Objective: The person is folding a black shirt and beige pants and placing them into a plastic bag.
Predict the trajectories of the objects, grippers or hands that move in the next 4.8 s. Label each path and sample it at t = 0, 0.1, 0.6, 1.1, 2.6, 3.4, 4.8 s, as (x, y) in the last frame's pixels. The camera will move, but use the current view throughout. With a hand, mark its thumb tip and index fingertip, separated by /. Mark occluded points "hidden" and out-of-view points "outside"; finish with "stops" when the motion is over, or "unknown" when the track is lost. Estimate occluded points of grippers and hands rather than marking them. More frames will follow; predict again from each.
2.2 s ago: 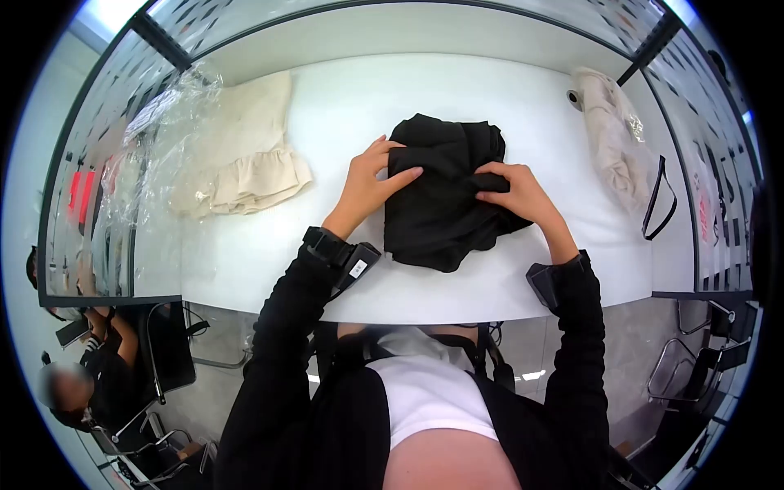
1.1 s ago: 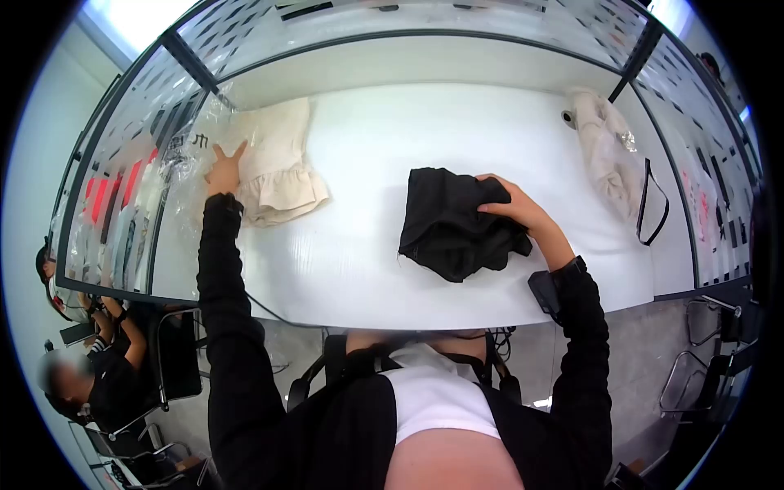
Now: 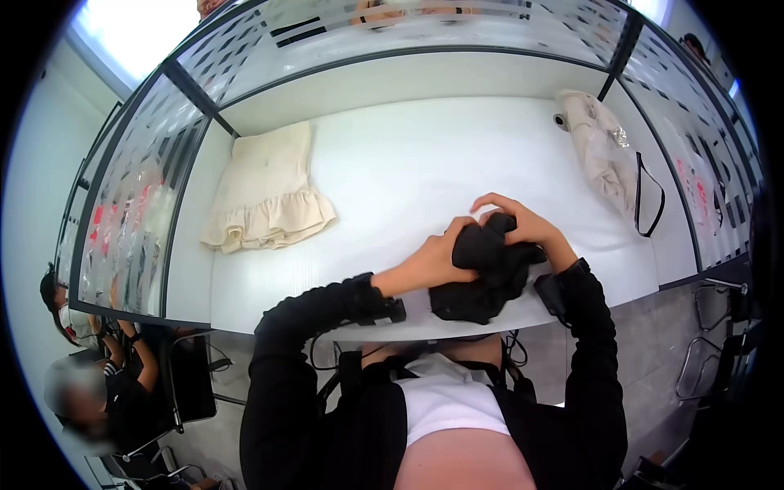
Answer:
black shirt: (485, 267) (465, 276) hidden hidden hidden hidden hidden
clear plastic bag with black zipper: (610, 159) (610, 159) (610, 159) (610, 159) (439, 188) (266, 161) (283, 164)
beige pants: (599, 147) (599, 147) (599, 147) (599, 147) (437, 195) (484, 172) (535, 197)
left hand: (471, 275)/(470, 223) (451, 270)/(457, 227) (249, 112)/(263, 101) (356, 173)/(365, 170) (368, 191)/(379, 184) (213, 201)/(217, 189) (448, 215)/(464, 177)
right hand: (495, 242)/(474, 214) (495, 238)/(472, 211) (484, 232)/(471, 225) (617, 158)/(614, 151) (496, 182)/(480, 177) (545, 165)/(528, 158) (513, 205)/(513, 179)

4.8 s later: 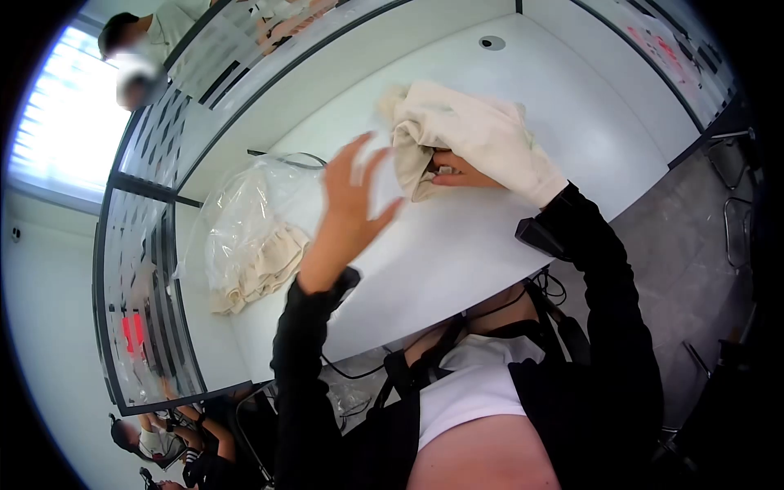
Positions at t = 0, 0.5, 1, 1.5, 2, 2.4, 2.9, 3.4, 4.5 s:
beige pants: (466, 135) (447, 118) (385, 151) (412, 146) (400, 138) (404, 161) (402, 162) (401, 165) (413, 163)
left hand: (391, 197)/(382, 153) (390, 112)/(388, 97) (329, 155)/(334, 131) (420, 202)/(423, 141) (429, 190)/(404, 177) (410, 178)/(406, 169) (390, 161)/(378, 134) (392, 157)/(386, 149) (419, 168)/(398, 159)
right hand: (452, 154)/(432, 129) (442, 184)/(440, 169) (430, 155)/(418, 123) (429, 171)/(408, 123) (431, 152)/(423, 118) (434, 165)/(419, 155) (431, 170)/(409, 150) (423, 169)/(412, 156) (430, 150)/(413, 138)

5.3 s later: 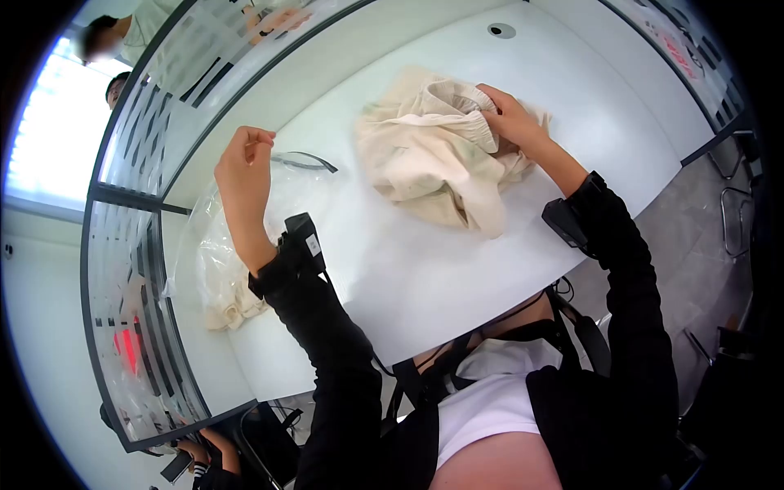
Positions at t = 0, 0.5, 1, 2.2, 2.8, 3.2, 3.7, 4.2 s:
beige pants: (441, 153) (450, 158) (453, 162) (453, 159) (430, 178) (433, 182) stops
left hand: (268, 139)/(271, 133) (415, 145)/(426, 98) (414, 166)/(424, 141) (403, 169)/(376, 104) (333, 147)/(352, 118) (324, 159)/(345, 134) (360, 165)/(381, 155) (356, 167)/(374, 154)
right hand: (472, 115)/(462, 101) (469, 153)/(441, 109) (464, 144)/(443, 123) (471, 216)/(426, 172) (460, 223)/(435, 201) (509, 95)/(507, 92) (500, 108)/(501, 104) (588, 54)/(588, 69)

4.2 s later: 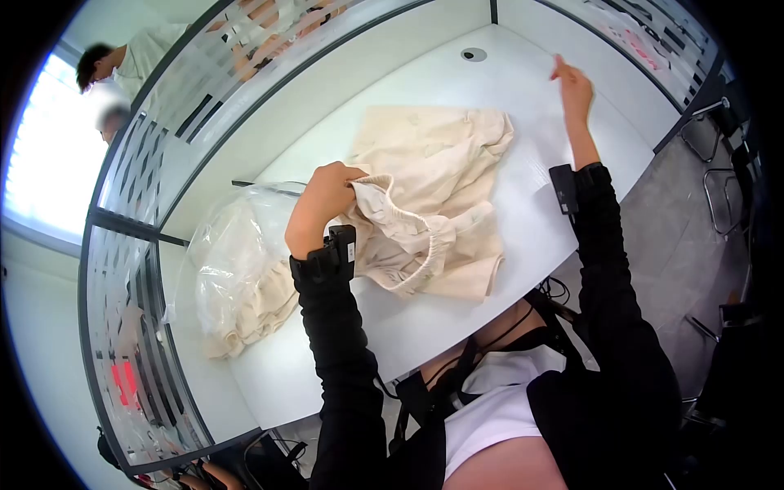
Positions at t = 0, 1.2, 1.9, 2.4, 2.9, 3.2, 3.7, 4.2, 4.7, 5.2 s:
beige pants: (426, 198) (440, 204) (435, 203) (394, 236) (334, 249) (355, 222) (349, 198) (357, 211) (368, 210) (363, 207)
left hand: (349, 190)/(365, 177) (422, 172)/(421, 147) (424, 303)/(420, 282) (298, 284)/(295, 274) (136, 103)/(119, 112) (250, 143)/(236, 141) (249, 143)/(238, 143) (343, 127)/(323, 123) (365, 134)/(346, 126) (316, 133)/(313, 121)
right hand: (552, 65)/(554, 79) (440, 194)/(418, 153) (451, 171)/(443, 168) (461, 165)/(445, 154) outside (423, 59)/(427, 45) (414, 54)/(428, 49) (366, 110)/(376, 99) (377, 137)/(367, 117) (387, 105)/(382, 82)

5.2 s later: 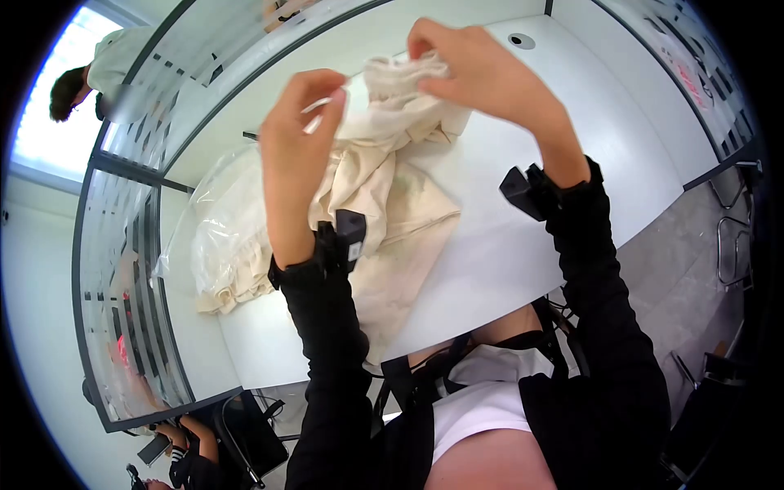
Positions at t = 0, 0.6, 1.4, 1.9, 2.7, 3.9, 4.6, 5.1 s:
beige pants: (382, 184) (416, 166) (448, 156) (426, 173) (392, 230) (394, 191) (393, 196) (388, 199)
left hand: (342, 94)/(340, 81) (382, 155)/(352, 104) (436, 189)/(411, 117) (329, 281)/(357, 211) (248, 341)/(238, 299) (262, 338)/(226, 316) (212, 315)/(189, 298) (213, 304)/(196, 292)
right hand: (427, 76)/(426, 50) outside outside outside (581, 6)/(599, 15) (626, 129)/(627, 126) stops

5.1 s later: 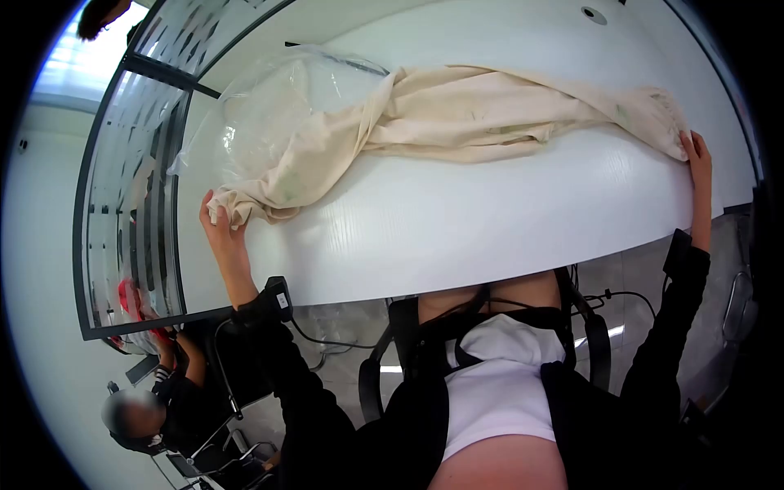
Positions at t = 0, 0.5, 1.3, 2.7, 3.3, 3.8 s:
beige pants: (443, 116) (448, 116) (467, 239) (473, 115) (509, 116) (529, 105)
left hand: (225, 205)/(210, 192) (240, 205)/(221, 193) (119, 219)/(121, 213) (198, 221)/(206, 214) (452, 200)/(462, 178) (626, 168)/(640, 147)

